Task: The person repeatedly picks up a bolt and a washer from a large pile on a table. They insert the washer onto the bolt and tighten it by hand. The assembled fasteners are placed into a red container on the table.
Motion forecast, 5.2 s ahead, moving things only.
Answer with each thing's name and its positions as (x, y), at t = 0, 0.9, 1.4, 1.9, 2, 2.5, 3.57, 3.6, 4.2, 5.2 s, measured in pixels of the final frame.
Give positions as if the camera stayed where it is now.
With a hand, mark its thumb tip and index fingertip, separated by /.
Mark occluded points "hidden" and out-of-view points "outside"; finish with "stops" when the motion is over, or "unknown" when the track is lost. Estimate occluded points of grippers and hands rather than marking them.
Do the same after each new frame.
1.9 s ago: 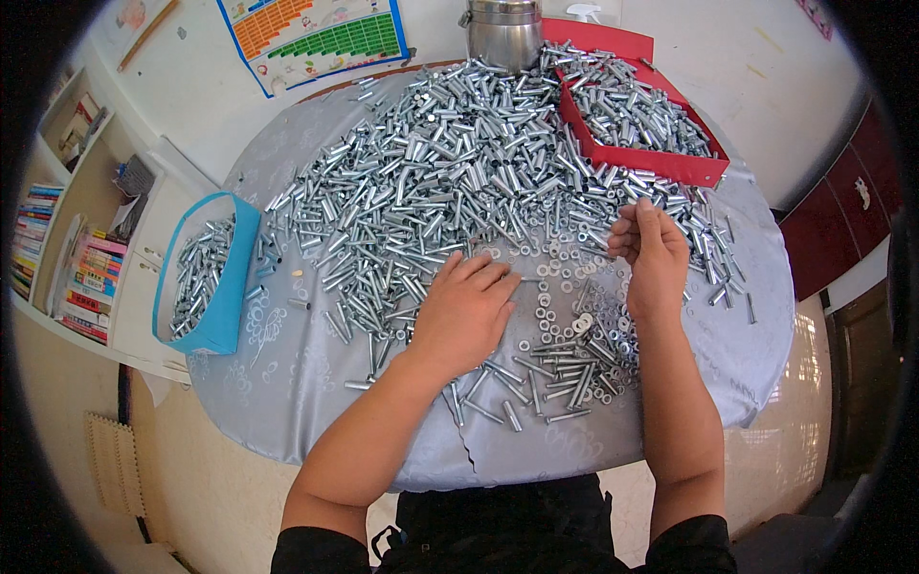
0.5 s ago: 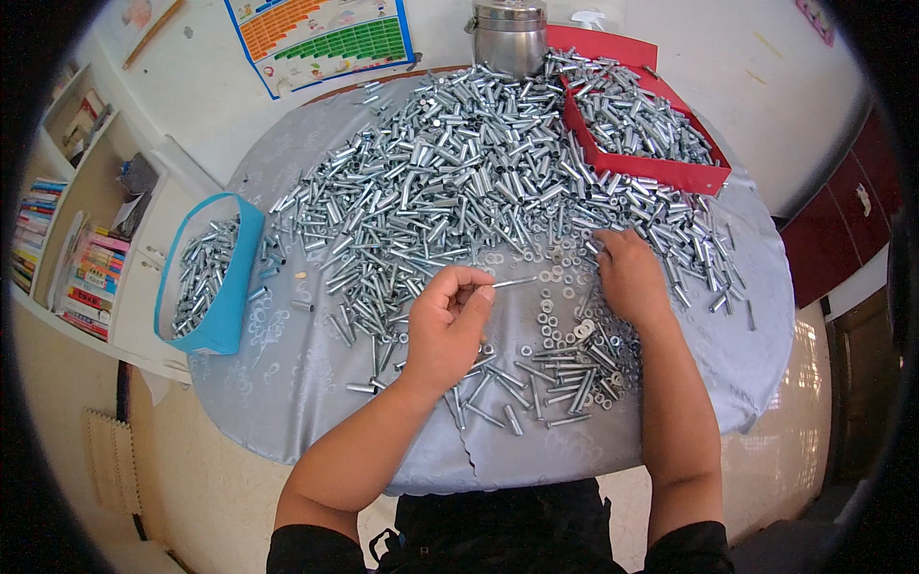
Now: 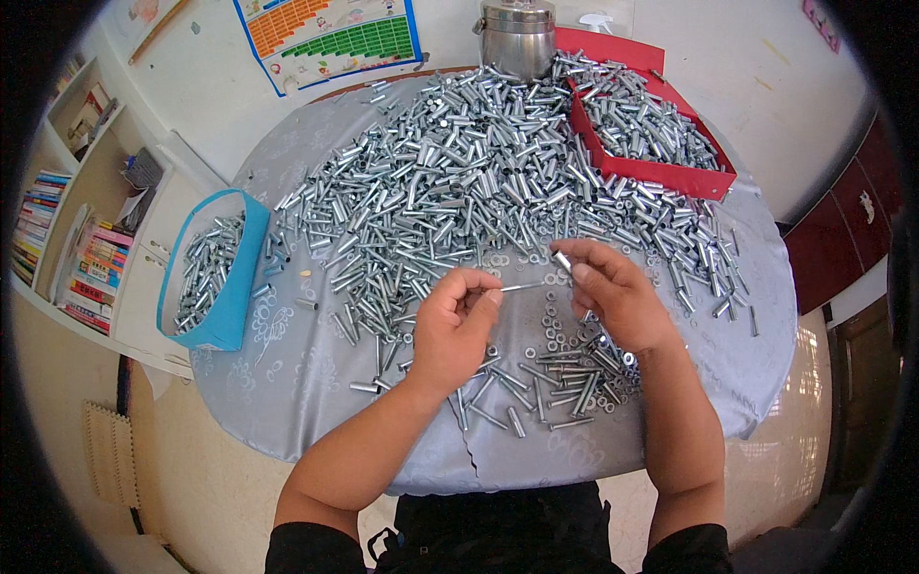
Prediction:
long steel bolt: (517, 287) (514, 282) (514, 287) (523, 296) (519, 290) (508, 278) (507, 278) (507, 278) (510, 279) (494, 262)
steel sleeve tube: (563, 263) (569, 261) (527, 286) (518, 294) (516, 288) (505, 278) (504, 278) (504, 278) (508, 279) (489, 264)
flat steel washer: hidden hidden hidden hidden hidden hidden hidden hidden (542, 274) (508, 258)
left hand: (495, 296)/(497, 289) (492, 292)/(493, 283) (495, 294)/(497, 286) (506, 303)/(510, 282) (499, 297)/(502, 280) (487, 285)/(490, 272) (487, 289)/(490, 273) (487, 288)/(490, 273) (489, 290)/(493, 276) (473, 277)/(476, 264)
right hand: (577, 270)/(556, 253) (574, 264)/(567, 261) (548, 293)/(545, 281) (541, 307)/(547, 305) (551, 291)/(555, 291) (562, 281)/(559, 272) (554, 297)/(556, 287) (556, 298)/(556, 288) (551, 283)/(557, 277) (550, 279)/(544, 254)

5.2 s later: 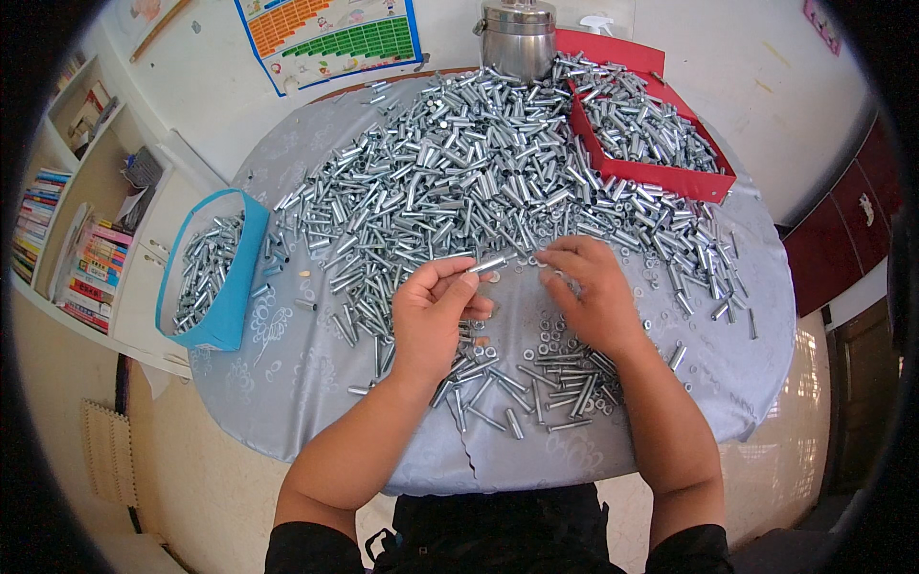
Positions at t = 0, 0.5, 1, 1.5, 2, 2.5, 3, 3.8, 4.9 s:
long steel bolt: (492, 264) (499, 269) (503, 273) (512, 281) (514, 283) (515, 283) stops
steel sleeve tube: (488, 265) (495, 271) (499, 274) (510, 281) (511, 283) (512, 283) stops
flat steel washer: (507, 260) (514, 266) (516, 270) (528, 279) (532, 280) (532, 281) stops
left hand: (472, 279)/(475, 266) (476, 281)/(479, 269) (481, 285)/(483, 273) (490, 293)/(493, 279) (493, 294)/(497, 280) unknown
right hand: (549, 281)/(543, 255) (551, 302)/(547, 290) (548, 285)/(551, 275) (544, 284)/(545, 277) (544, 282)/(542, 272) (575, 318)/(567, 304) (574, 311)/(576, 301) (548, 294)/(545, 277) (548, 284)/(545, 288)

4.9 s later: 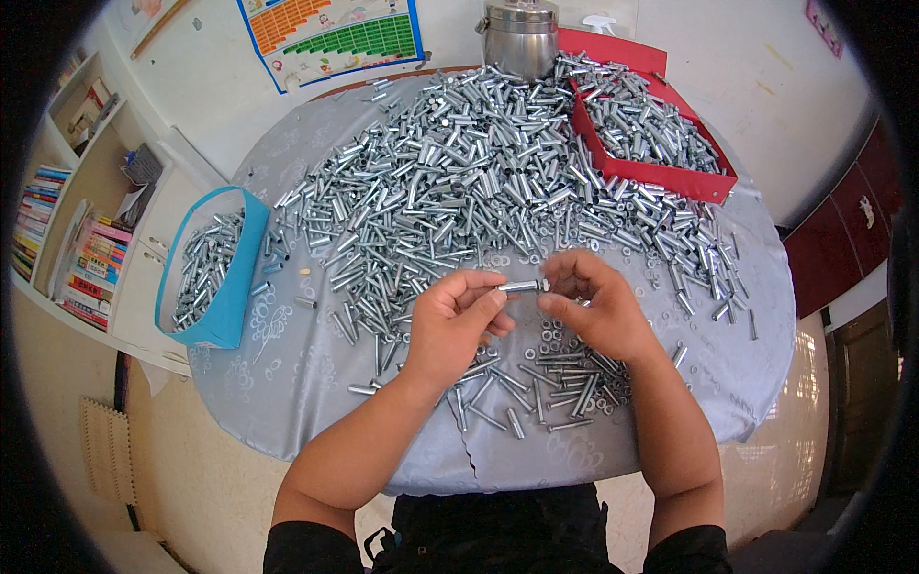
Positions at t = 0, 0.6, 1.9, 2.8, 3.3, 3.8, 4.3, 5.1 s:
long steel bolt: hidden hidden hidden hidden hidden (455, 325) (464, 324) (503, 292)
left hand: (499, 295)/(504, 282) (498, 295)/(503, 283) (503, 300)/(508, 286) (457, 269)/(461, 255) (463, 321)/(464, 304) (463, 341)/(461, 321) (465, 332)/(464, 318) (499, 299)/(500, 285)
right hand: (550, 283)/(547, 287) (548, 290)/(548, 290) (551, 288)/(548, 288) (607, 232)/(594, 237) (602, 238)/(592, 242) (621, 228)/(609, 231) (631, 225)/(619, 228) (592, 253)/(595, 233)

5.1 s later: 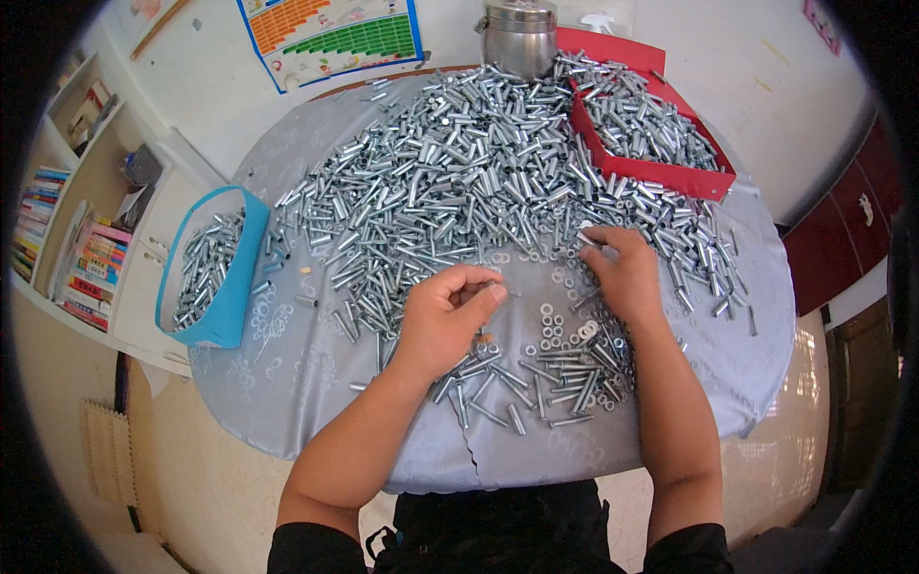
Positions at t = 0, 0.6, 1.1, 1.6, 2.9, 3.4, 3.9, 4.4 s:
long steel bolt: (503, 288) (510, 277) (511, 275) (524, 288) (511, 274) (514, 280) stops
steel sleeve tube: (589, 241) (580, 253) (552, 263) (526, 286) (508, 275) (511, 280) stops
right hand: (591, 250)/(593, 230) (593, 238)/(580, 236) (571, 258)/(564, 255) (547, 291)/(542, 278) (566, 272)/(571, 267) (550, 275)/(547, 278) (556, 271)/(549, 273) (557, 271)/(550, 263)

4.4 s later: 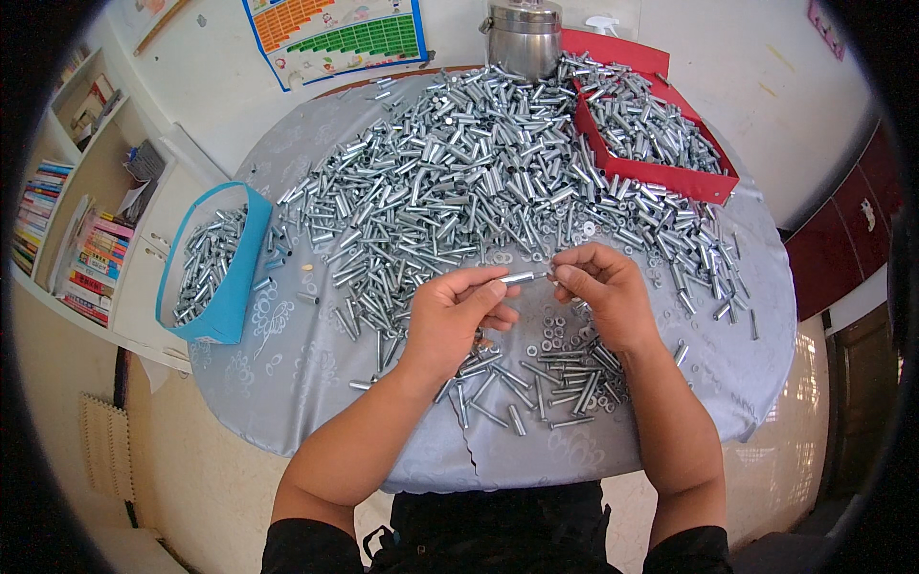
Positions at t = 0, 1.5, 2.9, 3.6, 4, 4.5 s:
flat steel washer: (550, 273) (529, 270) (536, 278) (533, 274) (535, 275) (540, 281)
right hand: (559, 272)/(552, 264) (611, 246)/(608, 235) (555, 287)/(553, 280) (565, 304)/(562, 291) (573, 325)/(566, 312) (553, 288)/(557, 273)

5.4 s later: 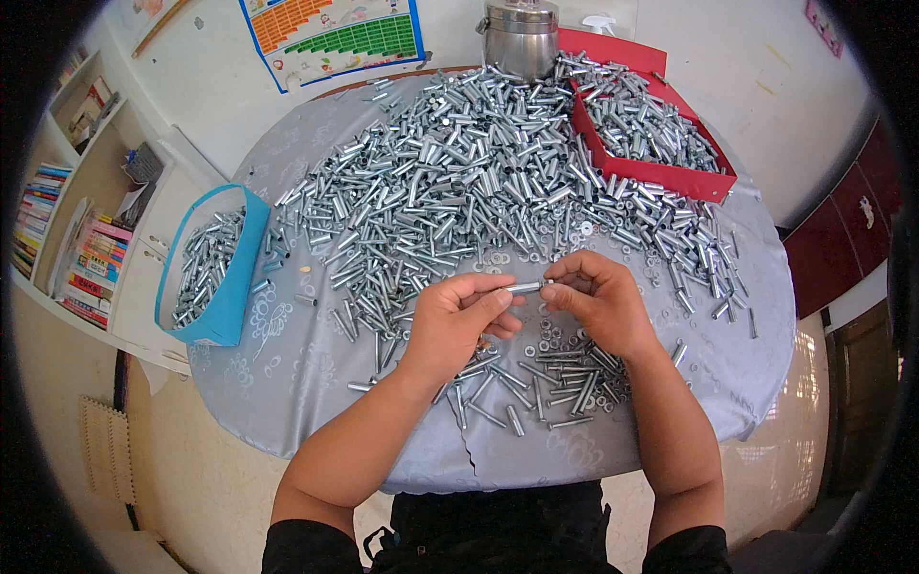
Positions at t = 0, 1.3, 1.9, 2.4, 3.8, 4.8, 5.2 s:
left hand: (503, 295)/(512, 281) (503, 294)/(512, 282) (503, 294)/(512, 280) (502, 295)/(511, 280) (478, 277)/(486, 266) (486, 369)/(479, 353) (477, 383)/(475, 363)
right hand: (548, 289)/(548, 279) (549, 299)/(552, 296) (548, 288)/(550, 293) (549, 290)/(550, 287) (643, 214)/(615, 197) (597, 238)/(586, 249) (602, 235)/(591, 245)

